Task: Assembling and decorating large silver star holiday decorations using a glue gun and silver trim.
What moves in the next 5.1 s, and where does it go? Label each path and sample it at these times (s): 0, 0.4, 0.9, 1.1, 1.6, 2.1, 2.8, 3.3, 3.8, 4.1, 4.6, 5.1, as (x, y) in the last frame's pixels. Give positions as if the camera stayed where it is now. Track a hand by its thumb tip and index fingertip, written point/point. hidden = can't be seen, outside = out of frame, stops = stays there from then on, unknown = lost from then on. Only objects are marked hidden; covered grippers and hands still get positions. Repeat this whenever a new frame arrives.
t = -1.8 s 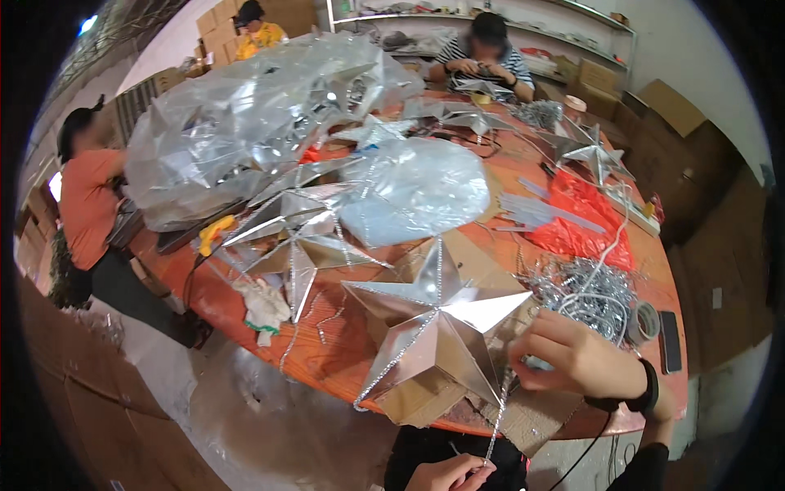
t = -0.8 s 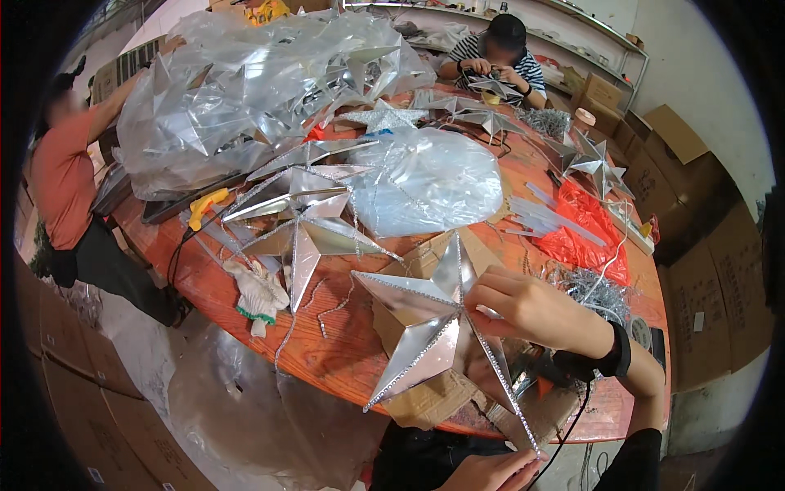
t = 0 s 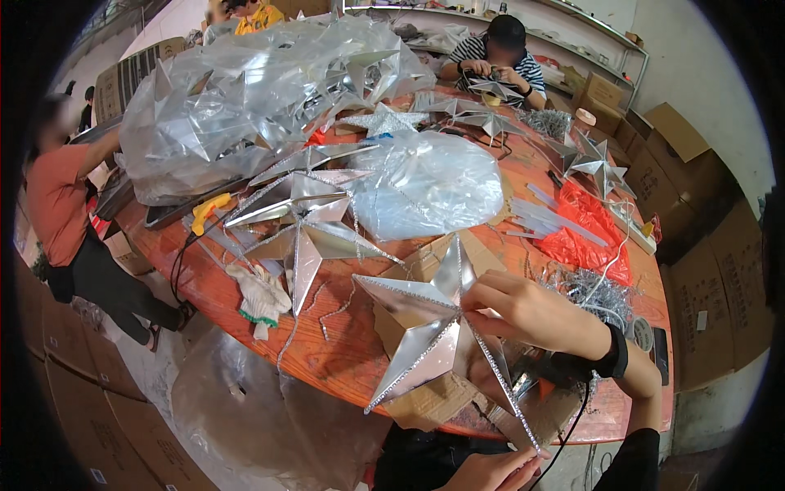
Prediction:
silver trim strip: (500, 379) (501, 379) (505, 381) (505, 381) (503, 385) (502, 383) (498, 381) (492, 375) (483, 366) (470, 377) (420, 367) (420, 367)
left hand: (534, 468)/(542, 450) (536, 462)/(543, 450) (536, 460)/(542, 452) (540, 459)/(548, 449) (538, 463)/(542, 458) (536, 459)/(540, 456) (514, 457)/(519, 453) (492, 451)/(497, 451) (437, 452)/(442, 454) (418, 449)/(420, 448) (458, 449)/(458, 450) (469, 443)/(472, 438)
right hand: (478, 322)/(479, 306) (488, 332)/(476, 312) (490, 332)/(475, 313) (489, 333)/(474, 311) (488, 335)/(472, 313) (482, 334)/(471, 310) (489, 335)/(474, 314) (485, 339)/(473, 314) (518, 304)/(518, 281) (539, 347)/(535, 321) (565, 402)/(572, 387) (588, 385)/(591, 381)

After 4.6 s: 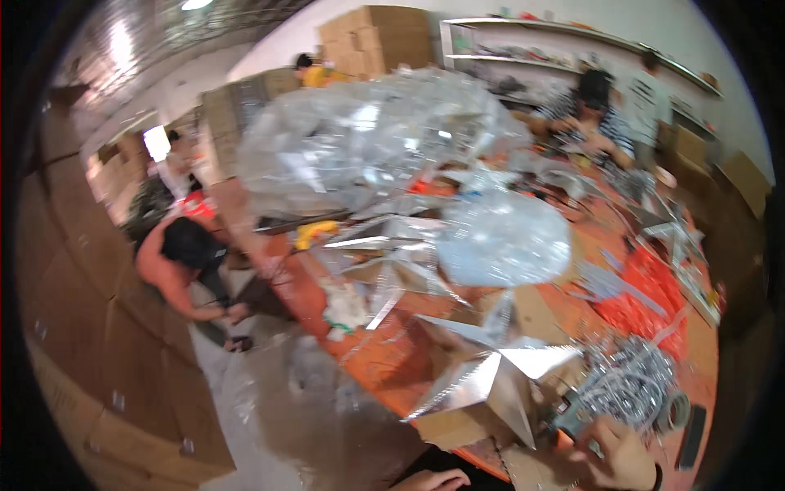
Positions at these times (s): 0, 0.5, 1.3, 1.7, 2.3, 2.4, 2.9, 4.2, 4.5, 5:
dark green glue gun: (572, 417) (572, 417) (561, 427) (558, 416) (559, 425) (572, 434) (567, 368) (564, 387) (586, 421) (581, 425)
left hand: (459, 483)/(460, 486) (467, 474)/(473, 473) (231, 429)/(240, 427) (153, 335)/(162, 341) (379, 352)/(389, 358) (382, 350)/(392, 356) (377, 354)/(386, 362) (353, 348)/(364, 360) stops
right hand: (564, 454)/(573, 441) (592, 443)/(596, 441) (607, 422)/(593, 417) (580, 436)/(586, 422) (566, 451)/(579, 419) (584, 459)/(594, 421) (570, 399)/(580, 370) (556, 411)/(566, 388) (576, 442)/(587, 413) (578, 443)/(584, 421)

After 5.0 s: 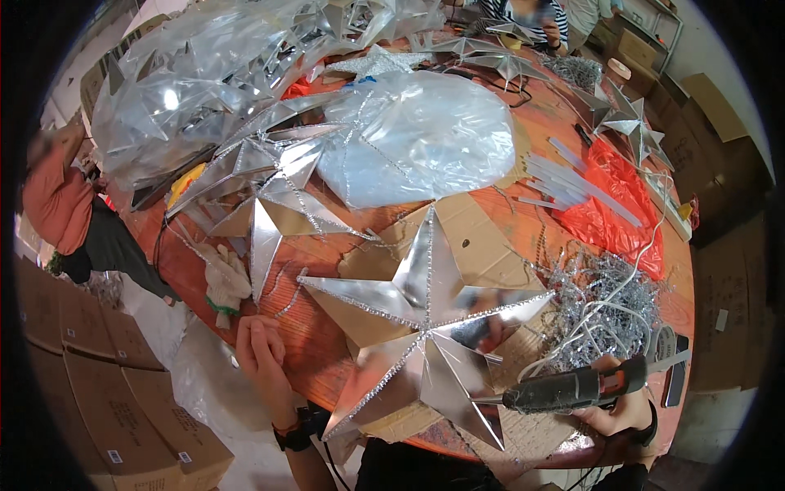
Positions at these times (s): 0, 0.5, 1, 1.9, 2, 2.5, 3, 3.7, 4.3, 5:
dark green glue gun: (574, 390) (591, 426) (595, 440) (561, 416) (553, 395) (557, 366) stops
silver trim strip: hidden hidden hidden hidden hidden (655, 293) (659, 301) (723, 286) (754, 324) (708, 313)
left hand: (251, 320)/(272, 330) (248, 320)/(269, 329) (252, 319)/(271, 324) (248, 327)/(262, 331) (260, 331)/(256, 325) (253, 329)/(279, 333) (257, 321)/(275, 324) (262, 311)/(278, 319) (273, 321)/(290, 321) (263, 322)/(277, 322)
right hand: (571, 419)/(577, 388) (589, 440)/(590, 406) (588, 448)/(598, 426) (569, 445)/(576, 416) (561, 431)/(574, 404) (664, 286)/(661, 278) (675, 292)/(677, 287) (757, 275)/(754, 270) unknown

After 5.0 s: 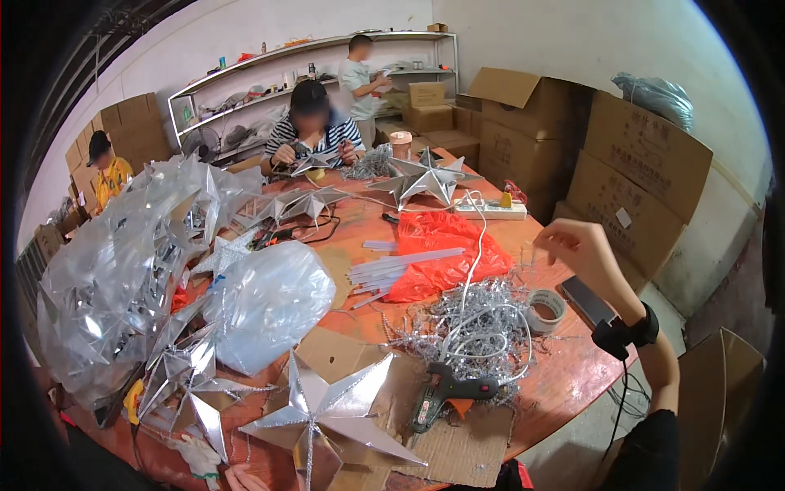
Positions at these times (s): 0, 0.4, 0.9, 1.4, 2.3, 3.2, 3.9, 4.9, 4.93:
silver trim strip: (532, 260) (557, 237) (539, 277) outside (452, 481) outside outside stops
left hand: (238, 468)/(248, 467) (229, 478)/(242, 472) outside outside outside outside outside/(440, 487) outside outside
right hand: (545, 245)/(541, 244) (564, 239)/(548, 224) (554, 267)/(543, 257) outside (499, 425)/(486, 413) (502, 468)/(474, 477) outside/(453, 490) stops

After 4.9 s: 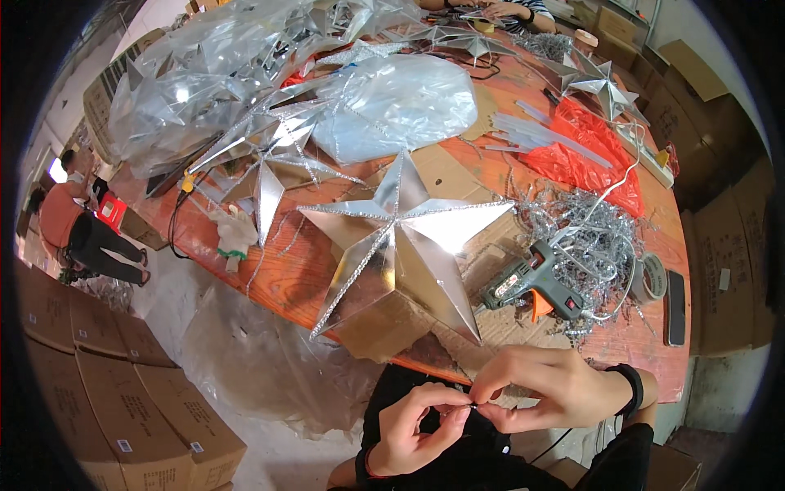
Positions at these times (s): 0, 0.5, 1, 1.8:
silver trim strip: (472, 405) (473, 406) (475, 399) (467, 315)
left hand: (461, 410)/(453, 398) (470, 410)/(462, 394) (461, 405)/(455, 394) (487, 431)/(498, 423)
right hand: (493, 419)/(485, 397) (490, 419)/(483, 399) (496, 405)/(491, 389) (448, 242)/(440, 219)

